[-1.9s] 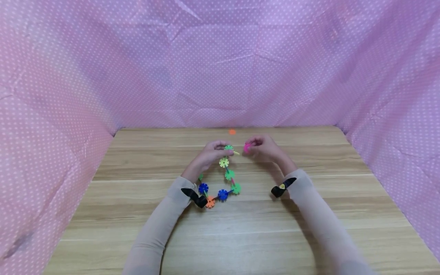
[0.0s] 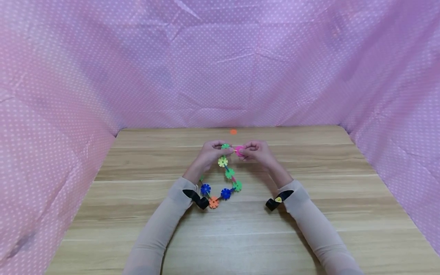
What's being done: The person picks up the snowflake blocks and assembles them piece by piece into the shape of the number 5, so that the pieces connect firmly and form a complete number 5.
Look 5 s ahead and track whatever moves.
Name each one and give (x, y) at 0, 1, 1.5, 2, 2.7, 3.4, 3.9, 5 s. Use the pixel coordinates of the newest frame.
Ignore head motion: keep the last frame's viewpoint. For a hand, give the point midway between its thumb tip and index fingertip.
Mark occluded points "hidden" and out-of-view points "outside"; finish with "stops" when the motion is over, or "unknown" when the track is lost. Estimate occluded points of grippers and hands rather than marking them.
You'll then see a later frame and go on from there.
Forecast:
pink snowflake block: (239, 151) (235, 151) (233, 152) (232, 152) (230, 150) stops
pink snowflake block: hidden hidden (256, 144) (255, 144) (256, 146) (245, 146) (237, 149) (236, 150)
right hand: (239, 151) (237, 148) (252, 137) (253, 143) (254, 148) (242, 148) (237, 150) (236, 151)

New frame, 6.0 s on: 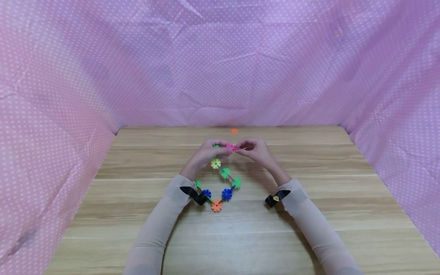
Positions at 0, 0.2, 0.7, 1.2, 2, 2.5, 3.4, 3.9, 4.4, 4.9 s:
orange snowflake block: (234, 131) (234, 131) (234, 131) (234, 131) (236, 134) (244, 137) (243, 145) (242, 144) (240, 146) (238, 148)
right hand: (235, 149) (238, 142) (238, 133) (234, 133) (234, 134) (243, 138) (242, 143) (241, 143) stops

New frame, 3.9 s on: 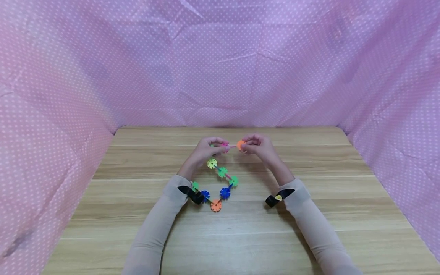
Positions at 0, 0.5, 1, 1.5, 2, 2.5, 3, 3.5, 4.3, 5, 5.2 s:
multicolored snowflake block chain: (222, 172) (223, 173) (223, 173) (222, 172) (223, 173) (224, 174) (224, 174) (228, 171) (228, 166) (231, 167) (232, 167)
pink snowflake block: (225, 145) (226, 145) (226, 146) (225, 145) (226, 144) (228, 147) (228, 149) (234, 147) (244, 149) (250, 152) (250, 152)
orange snowflake block: (241, 145) (239, 146) (238, 148) (237, 147) (238, 147) (241, 147) (241, 147) (248, 145) (256, 157) (261, 162) (261, 162)
left hand: (227, 146) (227, 147) (228, 148) (227, 146) (226, 146) (228, 146) (219, 141) (201, 176) (200, 158) (204, 170) (203, 169)
right hand: (240, 144) (239, 145) (238, 146) (238, 145) (239, 144) (231, 148) (230, 149) (235, 147) (245, 150) (251, 155) (251, 156)

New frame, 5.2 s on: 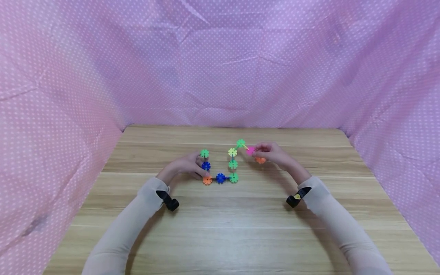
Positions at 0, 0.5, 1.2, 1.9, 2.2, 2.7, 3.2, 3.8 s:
pink snowflake block: (251, 150) (251, 153) (251, 162) (248, 169) (247, 172) (246, 173) (244, 173) (241, 174)
pink snowflake block: hidden (255, 158) (251, 168) (245, 175) (243, 176) (242, 177) (241, 177) (237, 177)
orange snowflake block: (261, 159) (259, 163) (251, 174) (241, 180) (239, 181) (238, 182) (237, 182) (232, 181)
left hand: (206, 165) (207, 162) (207, 146) (211, 139) (215, 138) (216, 140) (216, 143) (217, 145)
right hand: (252, 154) (251, 153) (252, 163) (250, 174) (249, 176) (249, 178) (247, 178) (243, 180)

